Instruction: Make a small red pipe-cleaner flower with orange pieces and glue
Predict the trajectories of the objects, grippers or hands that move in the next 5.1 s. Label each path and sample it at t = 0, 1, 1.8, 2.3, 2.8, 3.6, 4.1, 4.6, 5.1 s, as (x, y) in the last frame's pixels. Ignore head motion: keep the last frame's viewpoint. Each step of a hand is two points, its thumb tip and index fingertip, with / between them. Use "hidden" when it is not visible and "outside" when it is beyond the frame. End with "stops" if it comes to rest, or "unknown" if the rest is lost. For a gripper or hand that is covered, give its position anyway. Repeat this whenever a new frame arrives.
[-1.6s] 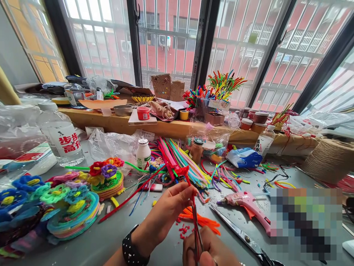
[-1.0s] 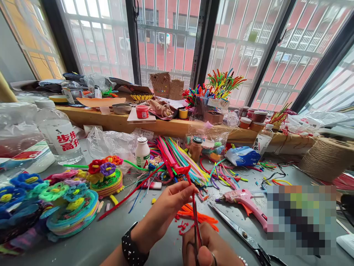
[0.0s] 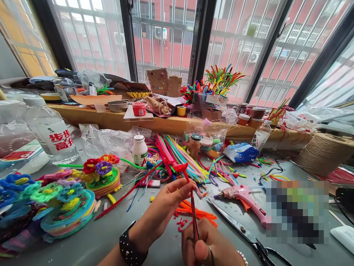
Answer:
red pipe-cleaner flower with stem: (183, 169) (186, 171) (182, 167) (181, 171) (177, 169) (170, 164) (172, 165) (178, 170) (179, 171)
small metal scissors: (195, 223) (196, 224) (210, 210) (207, 211) (204, 212) (204, 212) (193, 220) (186, 231) (186, 228)
left hand: (192, 186)/(196, 188) (196, 189)/(199, 195) (188, 182)/(188, 189) (182, 177)/(184, 177) (178, 176)/(178, 174) (170, 170)/(170, 167) (175, 171)/(176, 171) (181, 177)/(181, 178) (182, 178)/(181, 177)
right hand: (199, 246)/outside (198, 247)/outside (191, 222)/(192, 233) (188, 225)/(183, 238) (185, 222)/(182, 237) (188, 222)/(190, 241) (196, 234)/(171, 259) (187, 259)/outside (187, 258)/(202, 263)

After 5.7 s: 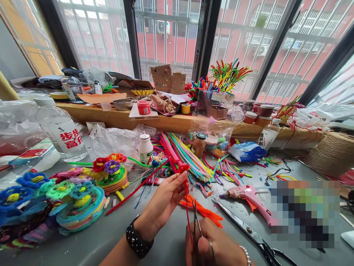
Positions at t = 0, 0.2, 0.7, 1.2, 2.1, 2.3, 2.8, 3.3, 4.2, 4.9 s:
red pipe-cleaner flower with stem: (184, 169) (194, 180) (198, 185) (187, 173) (192, 177) (192, 180) (188, 174) (206, 167) (203, 171) (206, 175)
small metal scissors: (196, 227) (203, 216) (197, 219) (214, 204) (196, 231) (196, 231) (197, 221) (209, 213) (208, 217) (208, 219)
left hand: (187, 177)/(187, 176) (197, 187)/(199, 184) (199, 191)/(201, 191) (192, 179)/(192, 180) (194, 183)/(195, 182) (196, 185)/(196, 184) (192, 180)/(193, 181) (208, 202)/(203, 206) (211, 212)/(201, 216) (207, 217)/(194, 219)
right hand: (203, 244)/outside (214, 231)/outside (193, 227)/(183, 248) (198, 205)/(197, 216) (201, 264)/(183, 263) (198, 264)/outside (195, 239)/outside (197, 221)/(199, 236) (209, 229)/(205, 258) (212, 236)/(201, 261)

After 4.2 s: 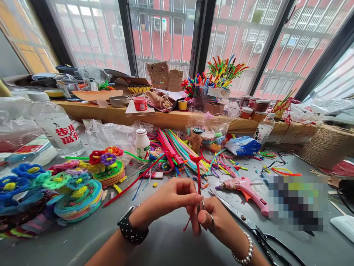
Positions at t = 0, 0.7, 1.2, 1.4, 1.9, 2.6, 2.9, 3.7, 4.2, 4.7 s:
red pipe-cleaner flower with stem: (197, 161) (199, 164) (196, 163) (202, 167) (202, 167) (207, 172) (204, 168) (197, 167) (206, 171) (206, 167)
small metal scissors: (201, 203) (202, 205) (200, 205) (201, 205) (201, 204) (207, 198) (203, 201) (201, 202) (201, 205) (203, 200)
left hand: (204, 198)/(194, 203) (200, 203)/(188, 206) (199, 202)/(186, 204) (200, 206)/(185, 207) (199, 205)/(184, 207) (201, 209)/(187, 211) (200, 207)/(187, 209) (201, 210)/(188, 211) (200, 210)/(187, 211) (198, 204)/(186, 206)
right hand: (201, 212)/(199, 241) (203, 218)/(195, 244) (197, 217)/(198, 247) (204, 220)/(199, 245) (201, 217)/(195, 243) (207, 211)/(198, 238) (206, 220)/(193, 236) (195, 215)/(199, 240) (205, 222)/(193, 243) (208, 220)/(187, 233)

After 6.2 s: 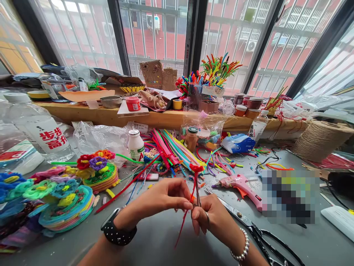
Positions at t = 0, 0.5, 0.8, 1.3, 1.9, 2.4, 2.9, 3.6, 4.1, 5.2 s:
red pipe-cleaner flower with stem: (196, 170) (186, 178) (186, 177) (187, 175) (189, 175) (189, 175) (188, 171) (195, 179) (189, 174) (188, 161)
small metal scissors: (199, 201) (190, 208) (190, 206) (192, 203) (190, 203) (192, 203) (197, 199) (214, 187) (206, 193) (208, 193)
left hand: (194, 205)/(188, 201) (187, 178)/(190, 172) (188, 178)/(189, 175) (188, 177)/(190, 173) (188, 177)/(191, 175) (188, 176)/(191, 173) (185, 174)/(187, 170) (192, 179)/(194, 176) (188, 175)/(187, 170) (188, 178)/(185, 170)
right hand: (193, 209)/(196, 238) (182, 227)/(197, 239) (186, 222)/(195, 239) (187, 214)/(192, 242) (194, 219)/(185, 241) (187, 216)/(188, 238) (188, 208)/(189, 237) (195, 190)/(198, 204) (188, 198)/(195, 213) (188, 200)/(187, 213)

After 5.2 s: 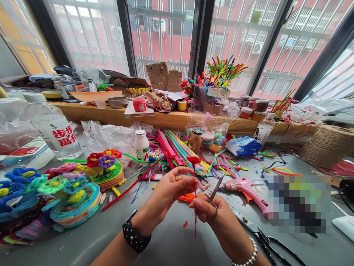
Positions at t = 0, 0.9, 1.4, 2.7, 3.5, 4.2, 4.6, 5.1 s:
red pipe-cleaner flower with stem: (194, 162) (207, 169) (203, 170) (204, 172) (202, 169) (203, 172) (202, 170) (188, 154)
small metal scissors: (213, 195) (204, 203) (202, 203) (202, 207) (201, 205) (202, 204) (202, 200) (208, 204)
left hand: (194, 179)/(190, 171) (202, 195)/(198, 174) (202, 200)/(200, 176) (199, 197)/(198, 168) (197, 194)/(198, 168) (198, 198)/(199, 169) (198, 195)/(199, 170) (191, 179)/(188, 175)
right hand: (194, 201)/(193, 214) (200, 215)/(191, 231) (194, 217)/(195, 244) (195, 220)/(200, 239) (192, 214)/(205, 242) (194, 218)/(204, 240) (192, 209)/(205, 238) (189, 218)/(186, 226)

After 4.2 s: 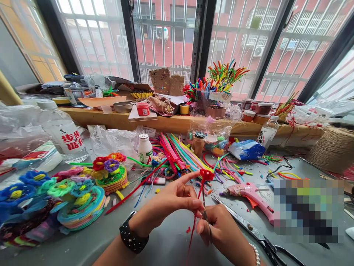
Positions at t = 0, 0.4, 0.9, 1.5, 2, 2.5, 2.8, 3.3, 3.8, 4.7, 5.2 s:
red pipe-cleaner flower with stem: (206, 176) (204, 174) (190, 158) (189, 158) (189, 157) (189, 157) (187, 154) (186, 154) (193, 158) (183, 154) (197, 161)
small metal scissors: (205, 209) (205, 205) (211, 209) (197, 223) (197, 221) (197, 221) (196, 217) (197, 217) (196, 219) (197, 219) (198, 223)
left hand: (201, 203)/(201, 173) (200, 200)/(201, 174) (193, 183)/(190, 179) (193, 180)/(189, 187) (194, 180)/(190, 186) (195, 180)/(191, 185) (192, 178)/(189, 182) (191, 177)/(188, 182) (196, 182)/(193, 189) (188, 176)/(187, 182) (198, 184)/(194, 192)
right hand: (197, 223)/(208, 247) (195, 214)/(208, 244) (192, 223)/(189, 231) (207, 256)/outside (201, 248)/outside (202, 244)/outside (196, 237)/outside (197, 240)/(202, 260) (205, 247)/outside (193, 242)/(201, 263) (206, 255)/outside

